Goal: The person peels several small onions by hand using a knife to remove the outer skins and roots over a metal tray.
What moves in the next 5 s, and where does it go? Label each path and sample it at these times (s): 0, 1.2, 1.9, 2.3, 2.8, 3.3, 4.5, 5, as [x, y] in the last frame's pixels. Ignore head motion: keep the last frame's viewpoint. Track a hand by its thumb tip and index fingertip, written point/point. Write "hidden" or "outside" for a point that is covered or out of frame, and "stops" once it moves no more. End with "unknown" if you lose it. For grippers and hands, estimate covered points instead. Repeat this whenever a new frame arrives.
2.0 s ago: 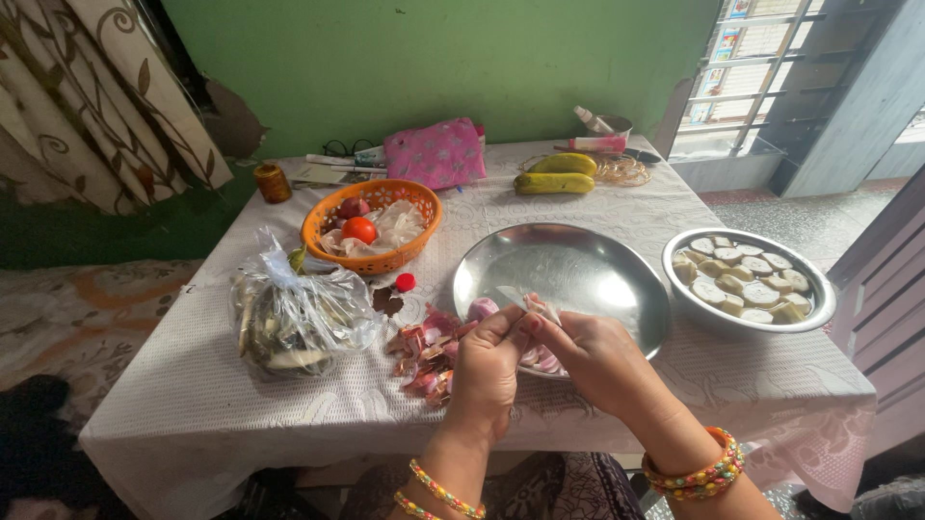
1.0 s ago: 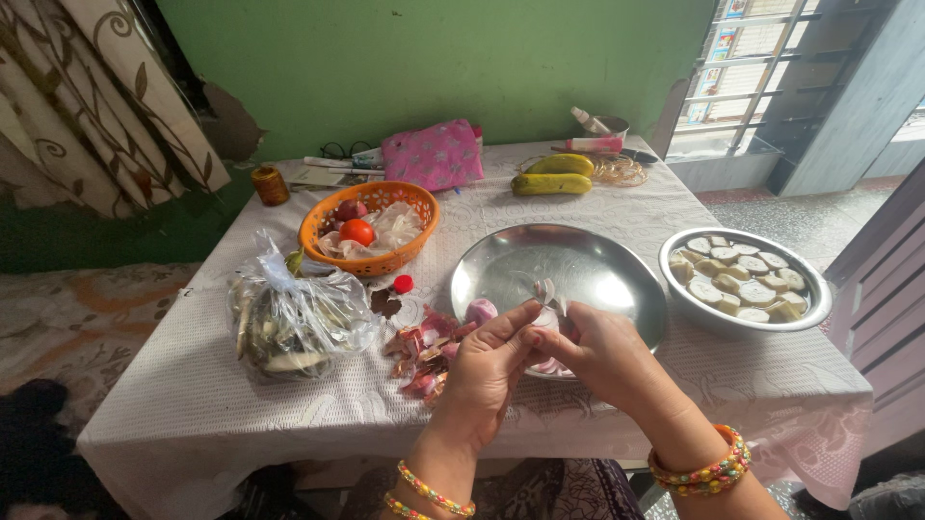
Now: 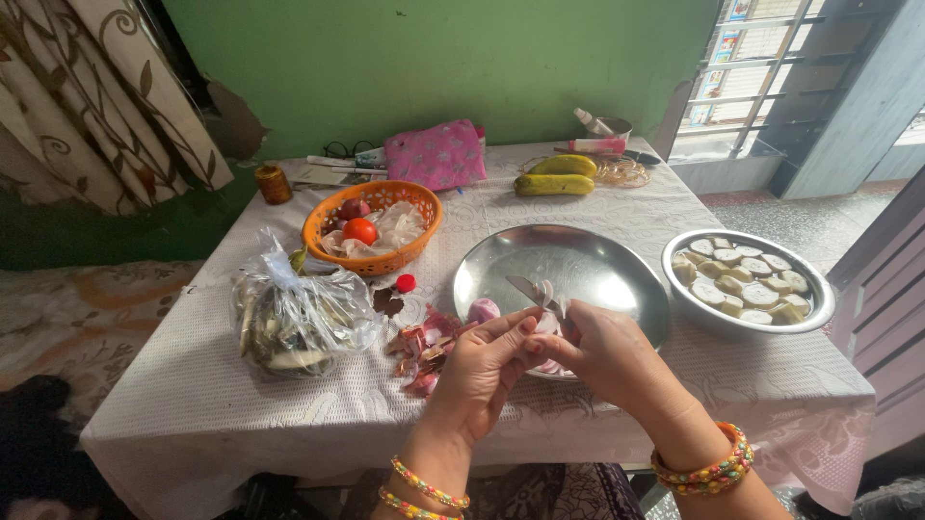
red-handled knife: [552, 308] [538, 313] [556, 293] [568, 306] [565, 304] [571, 305] [458, 322] [458, 330]
peeled onion piece: [545, 322] [537, 316] [515, 312] hidden hidden hidden hidden hidden
small peeled red onion: [483, 312] [483, 312] hidden hidden [483, 312] [486, 302] [427, 345] [430, 348]
left hand: [524, 322]/[542, 311] [520, 317]/[536, 306] [510, 307]/[519, 294] [488, 293]/[502, 283] [479, 304]/[476, 288] [500, 311]/[486, 291] [410, 336]/[430, 322] [412, 350]/[433, 322]
right hand: [534, 343]/[573, 339] [530, 330]/[538, 333] [548, 320]/[567, 303] [555, 327]/[579, 317] [558, 320]/[580, 327] [562, 323]/[580, 333] [437, 375]/[483, 349] [435, 371]/[487, 365]

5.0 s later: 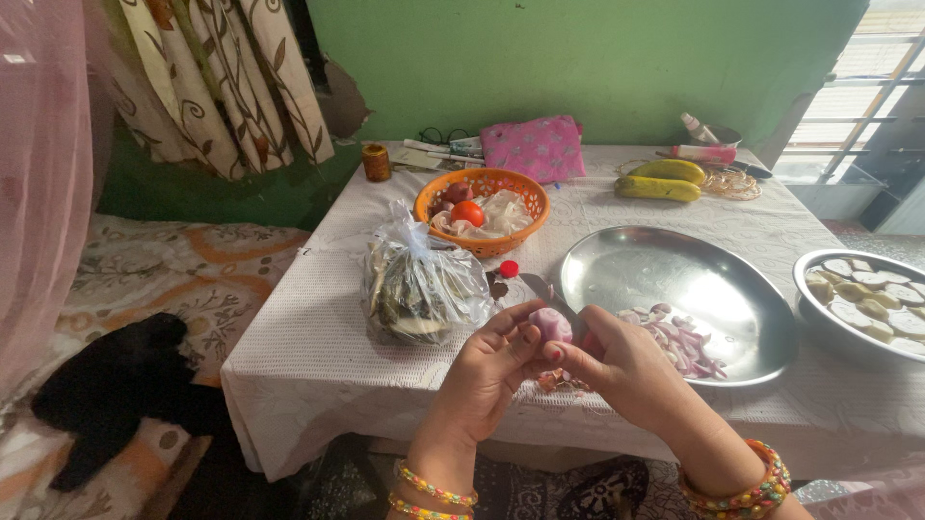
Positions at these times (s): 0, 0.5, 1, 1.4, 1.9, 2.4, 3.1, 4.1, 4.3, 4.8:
red-handled knife: [569, 316] [576, 320] [559, 311] [546, 311] [543, 303] [587, 309] [628, 330] [741, 320] stops
small peeled red onion: [549, 328] [557, 333] [558, 330] [557, 325] [558, 315] [554, 327] [595, 321] [695, 309] [701, 311] [694, 316]
peeled onion half: hidden hidden hidden hidden hidden hidden [555, 315] [615, 314] [605, 320] [606, 330]
left hand: [530, 328]/[545, 305] [540, 337]/[553, 315] [540, 331]/[558, 316] [542, 324]/[558, 318] [550, 325]/[548, 313] [569, 345]/[549, 311] [546, 328]/[547, 300] [613, 328]/[607, 303] [602, 333]/[592, 308] [589, 332]/[590, 298]
right hand: [548, 351]/[593, 354] [547, 363]/[595, 359] [548, 356]/[574, 363] [551, 347]/[555, 352] [552, 344]/[568, 352] [566, 326]/[564, 330] [622, 320]/[592, 311] [715, 324]/[698, 299] [719, 324]/[702, 301] [715, 327]/[694, 304]

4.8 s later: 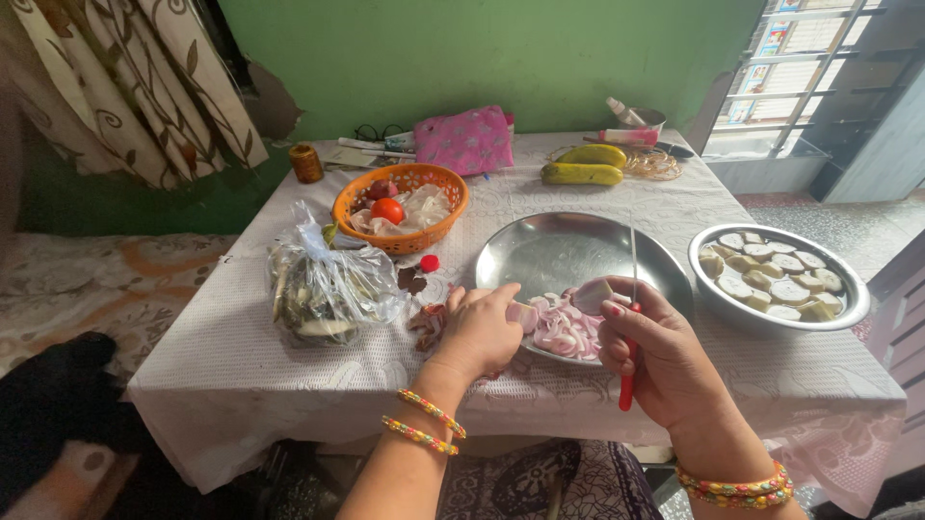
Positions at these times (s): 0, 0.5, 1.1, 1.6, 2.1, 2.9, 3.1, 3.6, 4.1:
red-handled knife: [634, 303] [633, 303] [597, 305] [563, 303] [517, 314] [487, 317] [487, 321] [478, 324] [469, 328]
small peeled red onion: [591, 298] [590, 298] [556, 304] [520, 308] [475, 319] [459, 328] [462, 333] [461, 335] [449, 336]
left hand: [513, 319]/[515, 285] [493, 305]/[503, 294] [435, 302]/[446, 301] [437, 320]/[451, 321] [450, 313]/[466, 307] [446, 320]/[465, 317] [450, 321]/[465, 317] [452, 320]/[469, 323] [444, 314]/[458, 306]
right hand: [612, 307]/[598, 286] [611, 308]/[597, 287] [574, 316]/[563, 290] [537, 313]/[526, 291] [492, 334]/[485, 303] [457, 355]/[500, 343] [458, 359]/[502, 348] [460, 353]/[496, 356] [460, 345]/[476, 364]

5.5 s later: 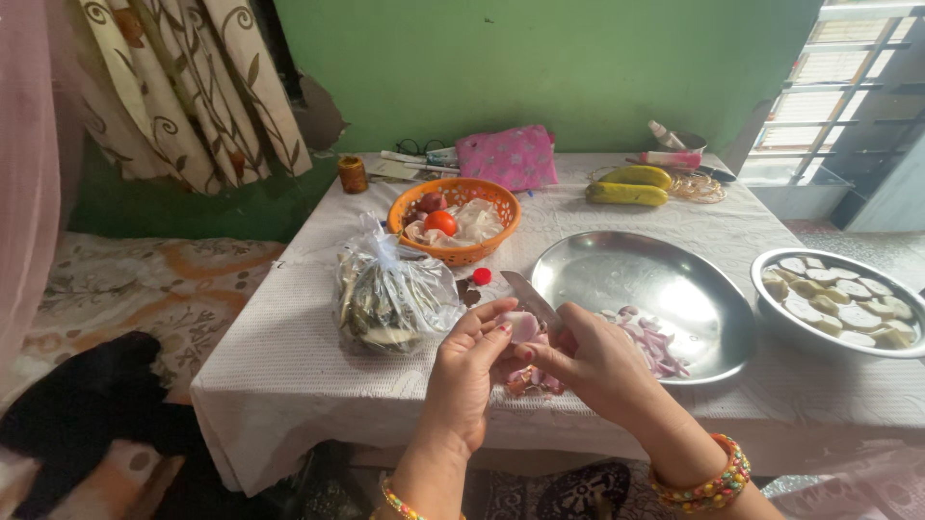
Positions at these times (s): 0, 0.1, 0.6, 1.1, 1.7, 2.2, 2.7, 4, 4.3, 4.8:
red-handled knife: [551, 318] [562, 313] [612, 323] [619, 312] [611, 313] [627, 307] [627, 302] [609, 313] [611, 316] [648, 307]
small peeled red onion: [519, 328] [533, 329] [591, 336] [612, 327] [602, 317] [616, 320] [624, 317] [597, 309] stops
left hand: [502, 323]/[515, 304] [518, 325]/[532, 306] [579, 347]/[593, 323] [600, 334]/[610, 314] [607, 320]/[608, 304] [603, 323]/[615, 309] [610, 321]/[623, 308] [609, 312]/[605, 293] [586, 313]/[576, 292] [588, 317]/[587, 301]
right hand: [522, 351]/[560, 348] [534, 348]/[565, 350] [588, 359]/[607, 355] [610, 341]/[606, 345] [615, 326]/[605, 344] [609, 333]/[619, 310] [615, 330]/[614, 337] [616, 325]/[617, 352] [617, 331]/[616, 352] [646, 313]/[662, 329]

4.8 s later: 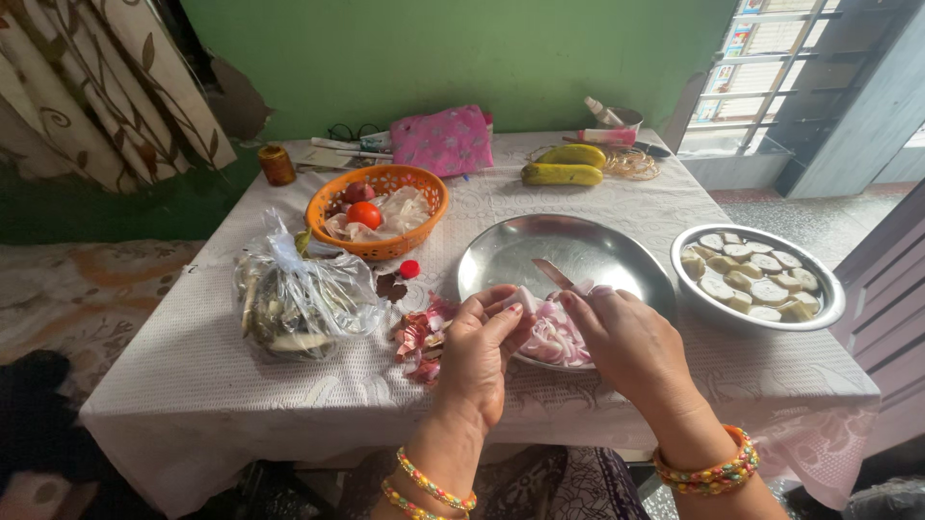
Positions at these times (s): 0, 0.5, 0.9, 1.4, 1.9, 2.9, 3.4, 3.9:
red-handled knife: [577, 293] [574, 299] [576, 296] [566, 305] [550, 300] [553, 291] [558, 291] [548, 299]
small peeled red onion: [520, 302] [527, 305] [536, 307] [549, 314] [549, 313] [548, 308] stops
left hand: [514, 308]/[515, 290] [516, 309]/[518, 293] [515, 312]/[525, 298] [525, 316]/[544, 303] [526, 315]/[535, 302] [526, 308]/[538, 296] [535, 310]/[547, 295] [534, 309]/[545, 293]
right hand: [573, 300]/[592, 314] [580, 324]/[557, 270] [556, 309]/[578, 316] [536, 334]/[571, 326] [538, 325]/[558, 329] [533, 329]/[570, 338] [538, 330]/[575, 335] [545, 318]/[562, 331]

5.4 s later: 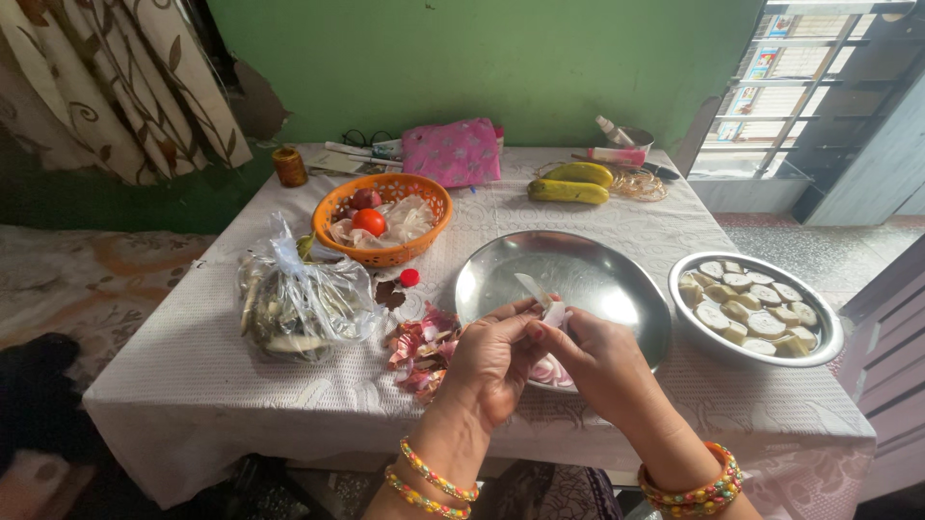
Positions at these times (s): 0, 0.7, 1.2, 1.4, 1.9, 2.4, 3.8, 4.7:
red-handled knife: [548, 305] [527, 315] [547, 310] [543, 310] [533, 313] [534, 315] [555, 308] [539, 317]
small peeled red onion: [552, 315] [522, 320] [537, 321] [534, 322] [535, 319] [530, 318] [546, 322] [540, 320]
left hand: [530, 313]/[543, 299] [520, 314]/[527, 298] [518, 324]/[529, 307] [516, 322]/[530, 307] [518, 318]/[530, 302] [518, 311]/[524, 301] [530, 325]/[543, 304] [524, 318]/[540, 308]
right hand: [539, 330]/[558, 340] [529, 328]/[529, 344] [524, 336]/[550, 331] [522, 335]/[546, 338] [524, 333]/[536, 340] [526, 327]/[529, 339] [533, 335]/[567, 343] [530, 332]/[533, 336]

